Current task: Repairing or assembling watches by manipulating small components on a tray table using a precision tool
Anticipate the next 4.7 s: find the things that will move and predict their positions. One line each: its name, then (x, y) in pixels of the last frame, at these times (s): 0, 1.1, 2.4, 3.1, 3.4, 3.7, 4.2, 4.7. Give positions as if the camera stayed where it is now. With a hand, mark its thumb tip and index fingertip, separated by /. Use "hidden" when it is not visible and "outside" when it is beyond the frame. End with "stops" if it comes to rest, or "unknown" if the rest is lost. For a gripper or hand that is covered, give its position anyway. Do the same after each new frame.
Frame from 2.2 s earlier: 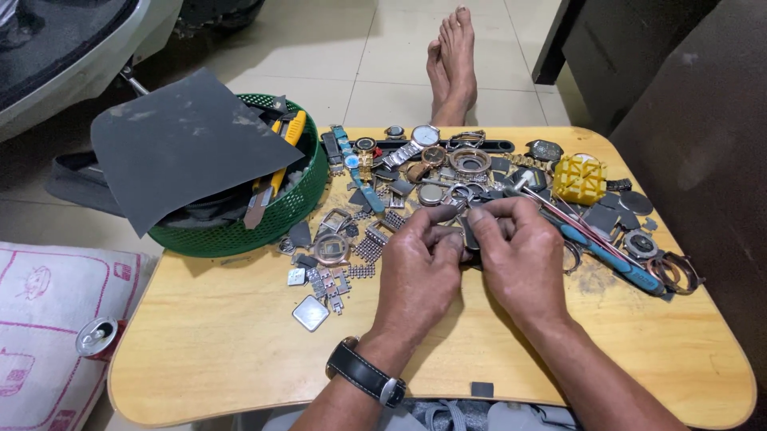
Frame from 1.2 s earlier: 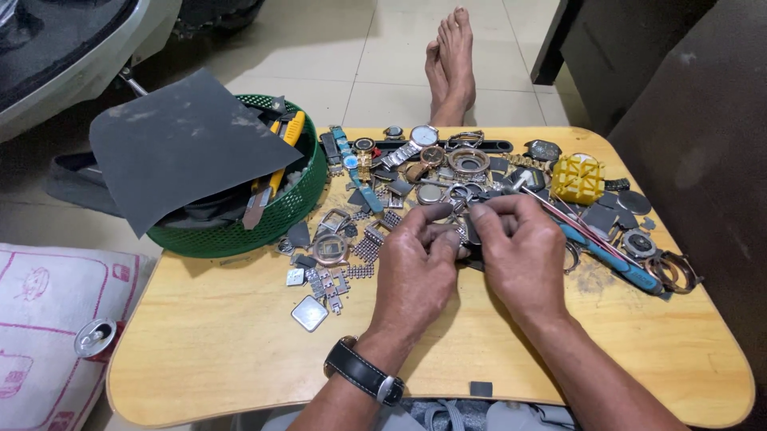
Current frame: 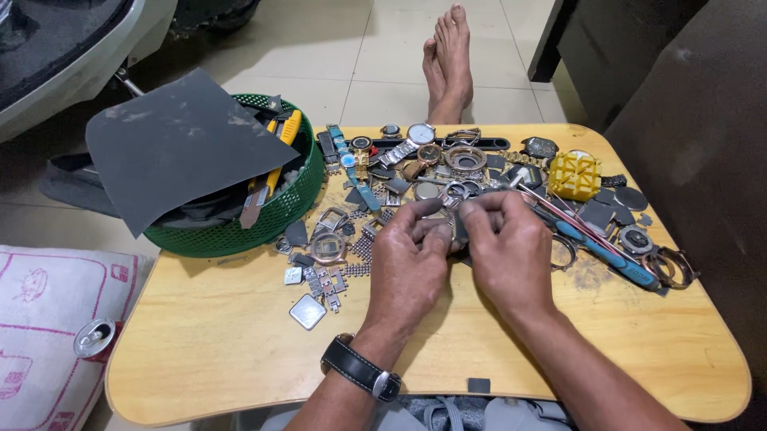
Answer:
left hand: (442, 229)/(438, 201) (439, 230)/(442, 199) (440, 236)/(436, 192) (438, 229)/(420, 196) (439, 234)/(430, 199) (442, 235)/(435, 196) (435, 234)/(432, 199) (436, 236)/(430, 199)

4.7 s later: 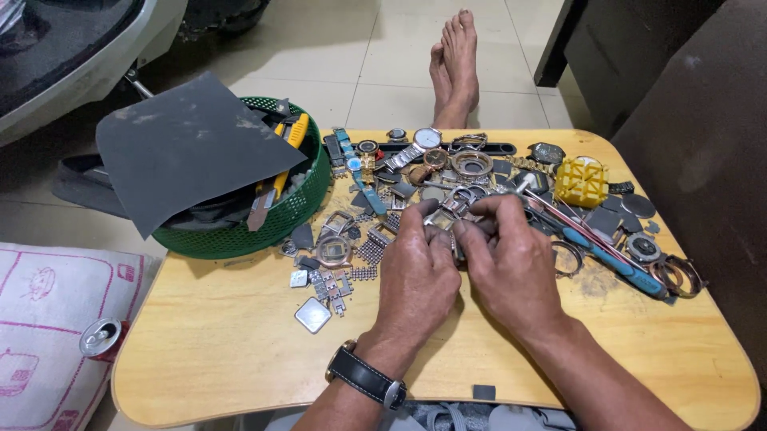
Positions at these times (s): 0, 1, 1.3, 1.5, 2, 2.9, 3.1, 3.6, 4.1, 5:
silver metal watch with link band: (445, 225) (454, 236) (454, 236) (449, 228) (451, 230) (449, 227) (457, 231) (457, 240) (455, 234) (447, 228)
small dark sandpaper piece: (460, 241) (468, 241) (466, 240) (463, 243) (462, 243) (462, 244) (472, 237) (476, 235) (466, 241) (461, 238)
left hand: (440, 240)/(434, 203) (447, 244)/(438, 196) (442, 249)/(436, 199) (441, 238)/(427, 193) (445, 238)/(438, 199) (441, 237)/(440, 201) (441, 234)/(439, 202) (462, 253)/(471, 221) (449, 237)/(463, 218) (442, 237)/(447, 206)
right hand: (463, 225)/(472, 210) (474, 222)/(485, 209) (473, 219)/(482, 207) (468, 223)/(472, 214) (467, 222)/(471, 212) (468, 225)/(475, 209) (479, 218)/(490, 204) (481, 214)/(495, 199) (462, 224)/(472, 208) (463, 223)/(469, 212)

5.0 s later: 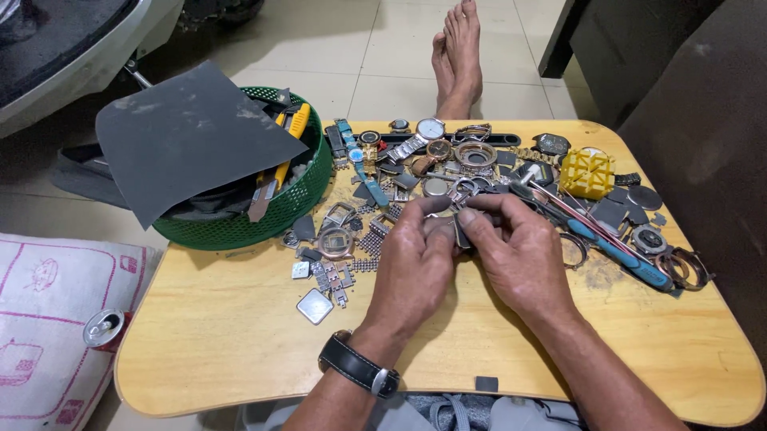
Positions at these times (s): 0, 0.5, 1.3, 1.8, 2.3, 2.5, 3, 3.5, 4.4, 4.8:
small dark sandpaper piece: (463, 233) (462, 233) (460, 240) (459, 242) (455, 241) (454, 243) (464, 233) (450, 245) (467, 232) (469, 232)
left hand: (443, 232)/(448, 200) (444, 227)/(453, 204) (437, 233)/(443, 199) (436, 234)/(440, 200) (434, 233)/(428, 199) (431, 227)/(425, 199) (431, 224)/(428, 196) (428, 223)/(424, 196) (443, 225)/(452, 210) (445, 225)/(458, 213)
right hand: (464, 218)/(471, 207) (464, 220)/(465, 212) (455, 226)/(456, 215) (463, 224)/(459, 218) (458, 226)/(454, 219) (458, 230)/(451, 225) (466, 216)/(464, 207) (450, 229)/(446, 223) (472, 214)/(475, 205) (474, 212)/(474, 198)

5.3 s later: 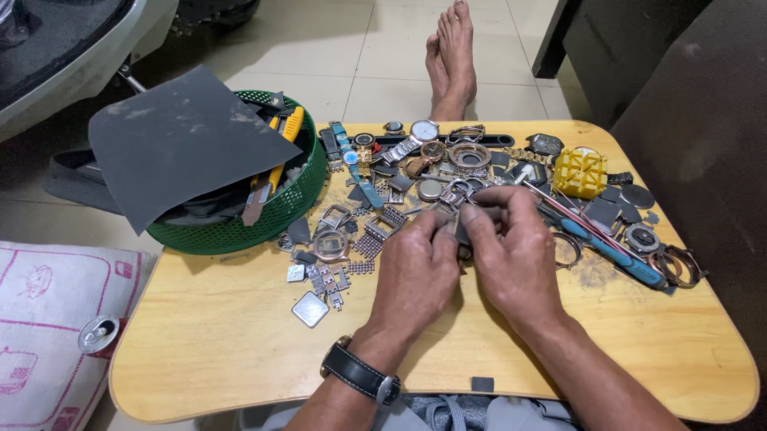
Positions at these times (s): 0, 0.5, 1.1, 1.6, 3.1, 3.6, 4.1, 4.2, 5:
silver metal watch with link band: (453, 224) (443, 208) (447, 210) (448, 213) (450, 207) (449, 205) (451, 204) (457, 218) (450, 207)
rounded gray sandpaper piece: (602, 212) hidden hidden hidden (456, 228) (458, 226) (459, 226) (470, 228) (462, 227)
left hand: (447, 235)/(461, 228) (437, 219)/(443, 215) (443, 222)/(449, 218) (447, 223)/(454, 222) (440, 223)/(461, 222) (449, 231)/(464, 225) (438, 223)/(457, 216) (445, 226)/(462, 220) (443, 228)/(461, 226)
right hand: (470, 210)/(475, 197) (530, 249)/(539, 232) (526, 254)/(548, 239) (549, 190)/(556, 176) (460, 208)/(474, 208) (462, 207)/(466, 201) (461, 210)/(465, 203) (474, 200)/(477, 196) (470, 208)/(472, 198)

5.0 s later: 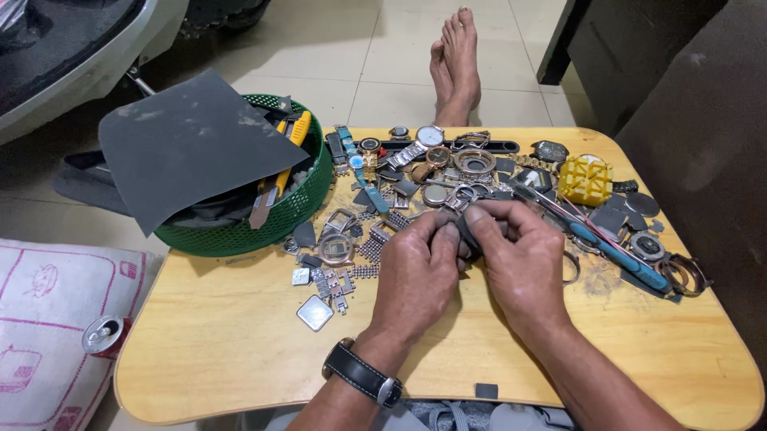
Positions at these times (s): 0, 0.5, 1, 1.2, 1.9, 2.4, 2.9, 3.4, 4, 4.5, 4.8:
silver metal watch with link band: (457, 212) (474, 243) (471, 247) (460, 250) (467, 246) (468, 251) (472, 239) (462, 217) (469, 228) (463, 225) (463, 218)
left hand: (449, 234)/(467, 232) (461, 244)/(476, 233) (463, 248)/(471, 236) (450, 240)/(467, 232) (458, 251)/(473, 235) (462, 253)/(480, 240) (465, 249)/(473, 242) (448, 226)/(459, 224) (459, 238)/(474, 235) stops
right hand: (476, 214)/(478, 204) (479, 207)/(482, 197) (478, 213)/(481, 201) (466, 226)/(465, 211) (479, 226)/(472, 213) (471, 230)/(468, 217) (483, 220)/(477, 210) (483, 217)/(485, 209) stops

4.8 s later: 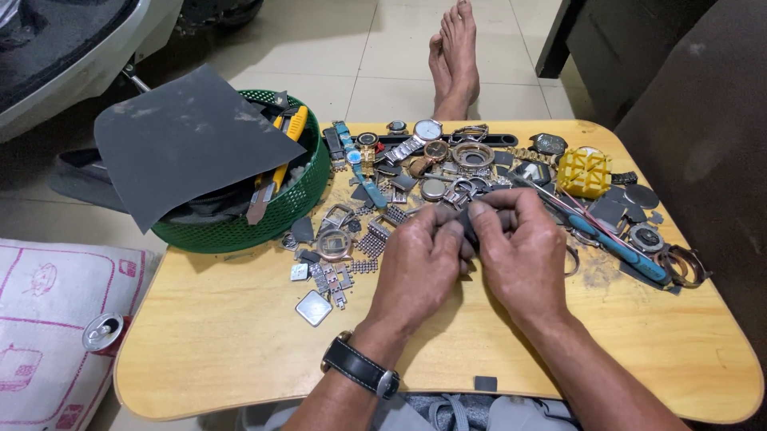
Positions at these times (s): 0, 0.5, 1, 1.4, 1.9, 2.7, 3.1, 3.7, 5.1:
silver metal watch with link band: (460, 213) (470, 224) (456, 218) (448, 208) (463, 227) (463, 220) (470, 226) (470, 242) (453, 215)
left hand: (455, 232)/(468, 229) (458, 234)/(472, 230) (476, 225)/(463, 243) (442, 221)/(455, 226) (452, 230)/(467, 224) (446, 225)/(462, 219) (452, 230)/(467, 220) (452, 230)/(467, 230) (449, 218)/(465, 223)
right hand: (478, 207)/(484, 201) (484, 201)/(490, 196) (471, 208)/(475, 201) (479, 206)/(477, 197) (474, 200)/(483, 193) (474, 207)/(469, 197) (481, 205)/(479, 197) (479, 205)/(484, 195) (463, 211)/(467, 206)

